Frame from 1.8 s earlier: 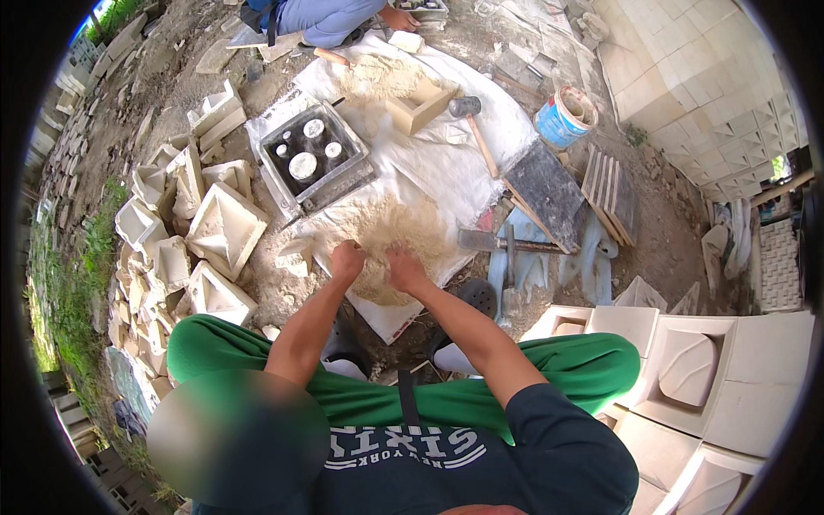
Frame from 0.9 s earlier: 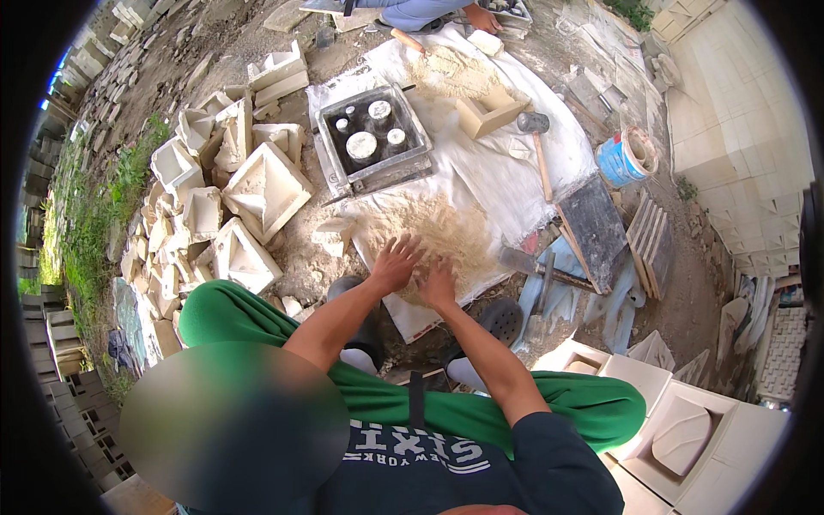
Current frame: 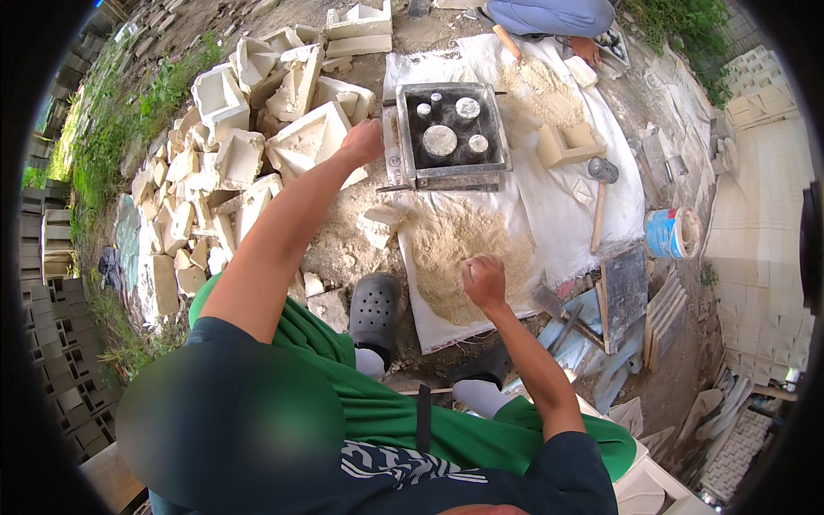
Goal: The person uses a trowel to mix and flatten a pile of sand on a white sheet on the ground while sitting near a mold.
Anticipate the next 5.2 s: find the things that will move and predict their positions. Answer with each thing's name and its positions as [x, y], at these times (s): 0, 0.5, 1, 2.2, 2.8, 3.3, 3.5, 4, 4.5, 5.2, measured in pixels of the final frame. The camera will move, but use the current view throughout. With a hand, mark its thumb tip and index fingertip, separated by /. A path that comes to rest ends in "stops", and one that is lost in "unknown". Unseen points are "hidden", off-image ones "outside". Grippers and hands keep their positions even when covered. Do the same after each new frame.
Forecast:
metal trowel: [418, 8] [418, 8] [418, 8] [518, 89] [540, 228] [520, 233] [519, 238] [513, 334] [526, 317] [559, 310]
left hand: [383, 136]/[380, 128] [399, 133]/[396, 116] [399, 140]/[399, 127] [400, 130]/[402, 128] [477, 194]/[503, 160] [526, 240]/[524, 241] [524, 240]/[520, 239] [444, 254]/[440, 232] [442, 315]/[409, 302] [492, 325]/[494, 318]
right hand: [466, 265]/[469, 264] [450, 72]/[453, 70] [429, 20]/[437, 21] [539, 98]/[533, 99] [556, 232]/[549, 225] [524, 266]/[524, 257] [504, 281]/[506, 280] [527, 352]/[538, 348] [537, 337]/[544, 333] [571, 331]/[578, 330]

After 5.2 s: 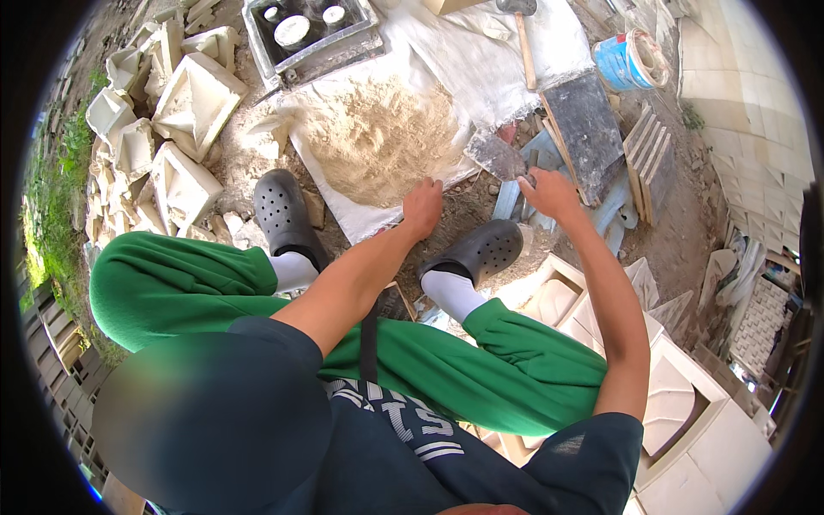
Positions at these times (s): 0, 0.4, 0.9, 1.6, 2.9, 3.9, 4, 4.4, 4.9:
metal trowel: [500, 158] [460, 171] [426, 141] [420, 144] [364, 107] [378, 140] [374, 142] stops
left hand: [434, 199]/[434, 191] [428, 236]/[437, 225] [346, 186]/[331, 173] [334, 174]/[331, 180] [320, 156]/[326, 155] [335, 154]/[342, 155] [334, 154]/[343, 155] [333, 153]/[344, 157] [331, 152]/[342, 149]
right hand: [525, 181]/[537, 179] [481, 186]/[491, 184] [435, 160]/[448, 158] [432, 166]/[443, 163] [392, 113]/[401, 106] [384, 179]/[396, 177] [382, 178]/[393, 175] [374, 187]/[385, 181] [377, 184]/[390, 180]

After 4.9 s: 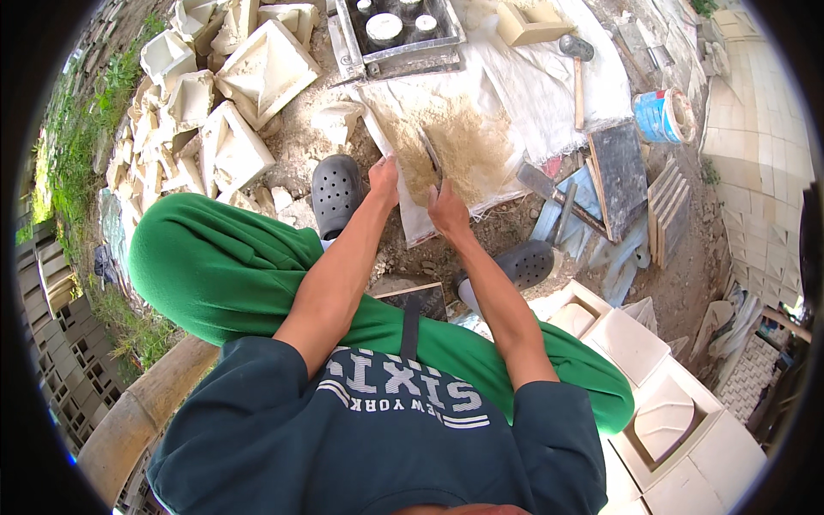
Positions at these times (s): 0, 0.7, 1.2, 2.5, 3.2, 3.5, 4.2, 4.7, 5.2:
metal trowel: [431, 156] [449, 144] [436, 155] [506, 199] [460, 202] [461, 203] [442, 175] [485, 151] [494, 156]
white sack sheet: [417, 219] [420, 221] [416, 222] [425, 203] [425, 203] [425, 203] [429, 207] [428, 212] [426, 214]
left hand: [391, 152]/[401, 152] [391, 155]/[399, 155] [388, 155]/[395, 158] [426, 209]/[423, 206] [427, 212]/[414, 214] [428, 212]/[412, 215] [421, 190]/[413, 201] [402, 164]/[403, 164] [403, 167]/[405, 162]
right hand: [432, 191]/[443, 190] [444, 176]/[456, 175] [436, 185]/[447, 185] [534, 212]/[537, 204] [476, 214]/[481, 213] [474, 215]/[478, 215] [460, 191]/[454, 203] [499, 180]/[502, 186] [482, 180]/[491, 183]

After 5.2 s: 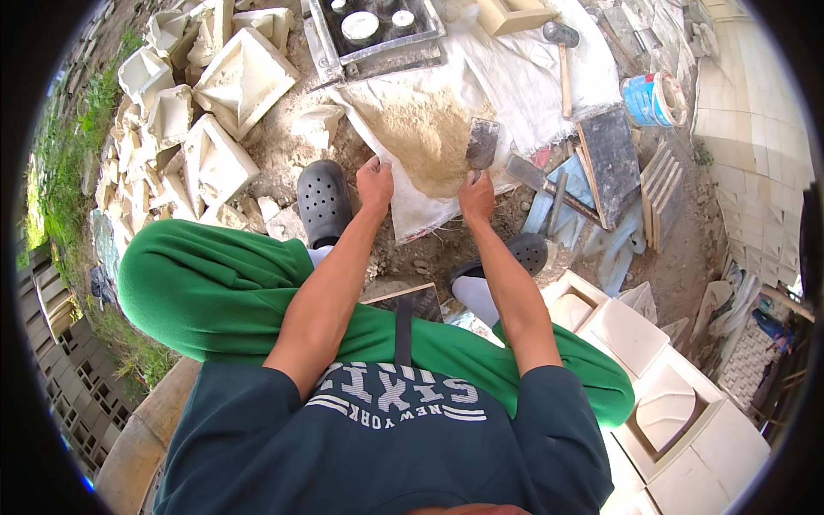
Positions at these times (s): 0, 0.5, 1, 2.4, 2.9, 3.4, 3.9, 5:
metal trowel: [482, 147] [426, 142] [424, 149] [417, 173] [417, 173] [419, 159] [516, 148] [483, 149]
metal-handled hammer: [556, 202] [556, 202] [556, 202] [616, 248] stops
left hand: [388, 164]/[390, 159] [384, 165]/[384, 160] [383, 166]/[384, 164] [387, 166]/[384, 168] [390, 166]/[385, 165] [394, 180]/[393, 178] [399, 181]/[396, 180] [391, 180]/[389, 180]
right hand: [470, 173]/[480, 175] [445, 173]/[455, 159] [427, 187]/[439, 183] [631, 231]/[619, 235] [610, 229]/[604, 239] [421, 199]/[438, 190] [502, 174]/[516, 183] [465, 181]/[481, 184]

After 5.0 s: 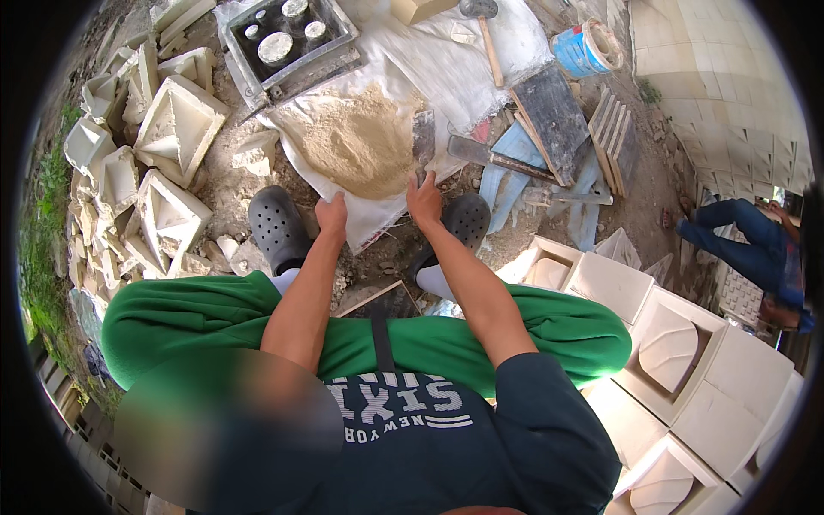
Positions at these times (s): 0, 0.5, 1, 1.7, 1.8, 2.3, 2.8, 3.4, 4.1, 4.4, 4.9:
metal trowel: [424, 139] [417, 92] [371, 121] [336, 105] [332, 109] [380, 133] [343, 156] [326, 154] [323, 151] [329, 156] [342, 179]
white sack sheet: [368, 215] [367, 219] [367, 221] [368, 220] [370, 222] [367, 219] [356, 219] stops
pile of sand: [355, 142] [362, 144] [364, 152] [363, 151] [364, 153] [359, 149] [368, 143] stops
left hand: [340, 191]/[339, 192] [317, 173]/[315, 172] [303, 164]/[300, 162] [304, 161]/[306, 161] [304, 158]/[305, 158] [312, 160]/[316, 159] [311, 158]/[320, 157] [312, 155]/[322, 153] [309, 156]/[317, 154] [304, 156]/[315, 152] [322, 177]/[332, 178]
right hand: [412, 174]/[430, 173] [427, 123]/[438, 119] [399, 131]/[405, 121] [367, 110]/[370, 100] [360, 110]/[361, 100] [402, 156]/[409, 142] [354, 193]/[367, 187] [343, 189]/[356, 180] [338, 189]/[351, 184] [343, 194]/[356, 186] [357, 210]/[369, 198]

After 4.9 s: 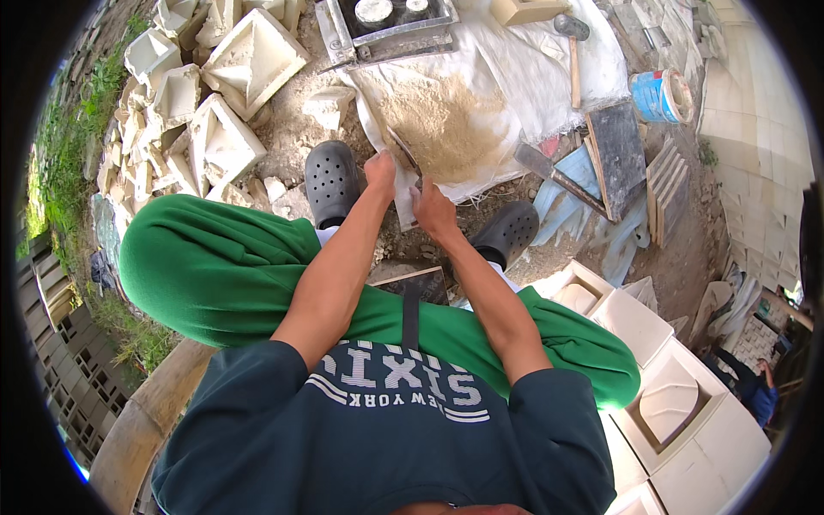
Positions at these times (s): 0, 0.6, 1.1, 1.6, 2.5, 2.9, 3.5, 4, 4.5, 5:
metal trowel: [406, 154] [431, 149] [436, 136] [453, 131] [435, 106] [431, 128] [413, 147] [419, 171] [412, 160] [425, 140]
white sack sheet: [404, 196] [416, 195] [416, 192] [418, 195] [421, 197] [419, 196] [407, 195] stops
left hand: [386, 148]/[395, 152] [392, 149]/[399, 153] [393, 148]/[401, 152] [397, 151]/[400, 159] [386, 140]/[392, 141] [388, 134]/[394, 133] [381, 138]/[390, 135] [386, 155]/[392, 160] [386, 153]/[390, 164] [384, 151]/[380, 156]
right hand: [413, 188]/[428, 181] [431, 189]/[445, 184] [436, 174]/[449, 171] [450, 165]/[462, 165] [450, 137]/[458, 136] [444, 164]/[457, 157] [422, 181]/[434, 176] [422, 197]/[433, 195] [420, 196]/[432, 194] [426, 173]/[438, 171]

